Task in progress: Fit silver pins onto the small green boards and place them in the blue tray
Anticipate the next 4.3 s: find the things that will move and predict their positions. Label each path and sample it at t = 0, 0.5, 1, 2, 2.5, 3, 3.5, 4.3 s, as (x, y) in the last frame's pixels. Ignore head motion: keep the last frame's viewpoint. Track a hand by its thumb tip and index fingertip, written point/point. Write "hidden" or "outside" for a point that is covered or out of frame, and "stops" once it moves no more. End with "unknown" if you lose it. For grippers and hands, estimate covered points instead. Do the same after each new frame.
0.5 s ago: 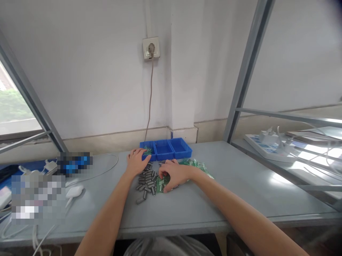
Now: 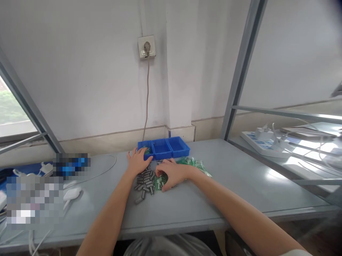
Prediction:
small green board: (160, 182) (159, 177) (158, 161) (155, 156) (157, 152) (153, 153) (155, 153) (145, 150)
left hand: (152, 157)/(148, 149) (148, 154)/(149, 152) (158, 161)/(155, 164) (157, 161)/(155, 163) (151, 155)/(153, 153) (144, 150)/(150, 152) (153, 157)/(152, 154) (143, 152)/(142, 152)
right hand: (164, 193)/(160, 179) (162, 175)/(155, 173) (159, 155)/(159, 152) (156, 160)/(161, 163) (159, 155)/(159, 155) (159, 153)/(158, 147) (158, 154)/(158, 150) (164, 148)/(163, 146)

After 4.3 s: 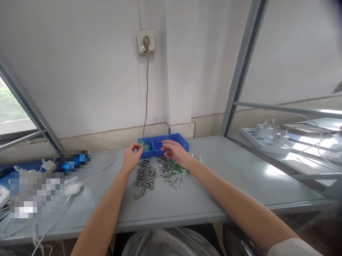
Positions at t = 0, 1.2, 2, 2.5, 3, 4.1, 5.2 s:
small green board: hidden hidden hidden hidden hidden (180, 162) (158, 159)
left hand: (142, 149)/(142, 148) (150, 154)/(147, 151) (157, 158)/(158, 159) (154, 155)/(154, 155) (151, 152)/(152, 154) (153, 158)/(153, 157) (155, 160)/(156, 154)
right hand: (163, 145)/(162, 143) (164, 163)/(162, 164) (162, 156)/(157, 156) (158, 150)/(163, 158) (177, 133)/(180, 141) (181, 157)/(181, 155) (159, 152)/(156, 151)

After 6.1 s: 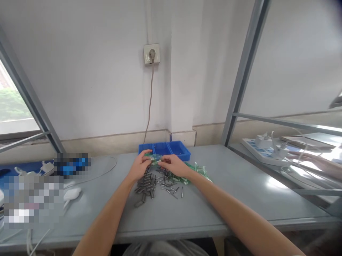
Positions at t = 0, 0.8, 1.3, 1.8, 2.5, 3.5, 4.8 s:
small green board: (154, 159) (144, 150) (146, 153) stops
small green board: hidden hidden hidden (198, 168) (200, 149) (155, 157) (156, 161)
left hand: (153, 159)/(153, 152) (139, 153)/(139, 152) (139, 158)/(143, 154) (139, 156)/(142, 154) (142, 156)/(145, 156) (156, 160)/(152, 162) (156, 161)/(155, 165)
right hand: (158, 163)/(163, 168) (172, 154)/(174, 156) (190, 163)/(195, 162) (193, 165)/(200, 165) (199, 142)/(203, 145) (159, 161)/(159, 153) (158, 161)/(162, 168)

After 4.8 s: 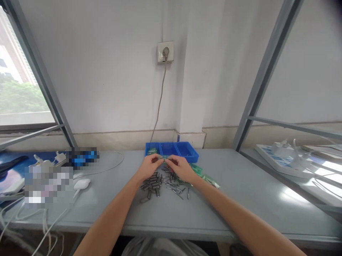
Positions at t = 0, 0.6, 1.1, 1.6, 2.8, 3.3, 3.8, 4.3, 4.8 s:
small green board: (164, 159) (153, 151) stops
small green board: hidden hidden (189, 172) (189, 170) (177, 164) (166, 162) (165, 158) (165, 159) (164, 162)
left hand: (164, 160)/(162, 163) (153, 151)/(153, 151) (147, 153)/(150, 147) (149, 154)/(152, 153) (164, 161)/(164, 155) (164, 162)/(165, 162) (164, 161)/(163, 159) (164, 164)/(163, 159) (162, 166)/(164, 159)
right hand: (166, 160)/(169, 167) (179, 165)/(182, 166) (190, 171)/(194, 169) (189, 175)/(188, 169) (181, 162)/(180, 162) (168, 165)/(167, 160) (165, 164)/(166, 162) (165, 163)/(167, 166) (165, 166)/(165, 166)

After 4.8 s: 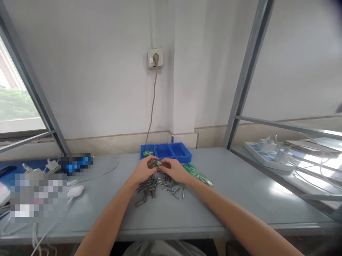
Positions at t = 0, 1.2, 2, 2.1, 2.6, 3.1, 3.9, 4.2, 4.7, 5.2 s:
small green board: (158, 164) (158, 158) (159, 158) (158, 158) (156, 158) (149, 150) stops
small green board: hidden hidden hidden hidden hidden hidden (186, 172) (185, 168) (163, 168) (157, 157)
left hand: (156, 168)/(159, 161) (158, 164)/(156, 157) (156, 158)/(154, 154) (156, 158)/(153, 153) (154, 158)/(152, 157) (146, 155)/(145, 149) (143, 155)/(144, 154) (146, 155)/(147, 154) (162, 168)/(161, 170) (156, 158)/(152, 164)
right hand: (159, 167)/(159, 168) (160, 163)/(164, 167) (163, 158)/(161, 153) (161, 159)/(160, 157) (161, 160)/(160, 158) (169, 152)/(168, 153) (185, 168)/(186, 166) (184, 157)/(183, 159) (162, 162)/(160, 161) (160, 162)/(163, 165)

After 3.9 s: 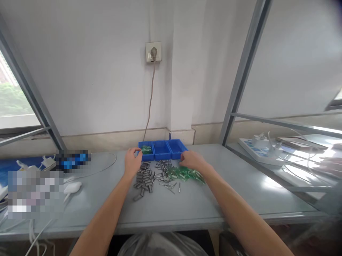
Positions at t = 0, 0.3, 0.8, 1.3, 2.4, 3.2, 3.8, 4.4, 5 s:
small green board: (183, 169) (182, 164) (161, 164) (155, 154) (156, 155) (149, 149) stops
small green board: hidden hidden hidden hidden hidden hidden (174, 174) (172, 170) (168, 161)
left hand: (141, 153)/(142, 152) (144, 153)/(145, 152) (160, 165)/(158, 167) (153, 156)/(150, 161) (156, 159)/(153, 162) (148, 153)/(148, 153) (146, 157)/(148, 153) (144, 152)/(146, 152) (155, 159)/(155, 157)
right hand: (182, 165)/(183, 163) (181, 154)/(181, 156) (160, 159)/(157, 158) (157, 159)/(161, 162) (157, 159)/(163, 163) (163, 157)/(163, 158) (172, 171)/(173, 168) (173, 173)/(170, 168) (169, 157)/(170, 157)

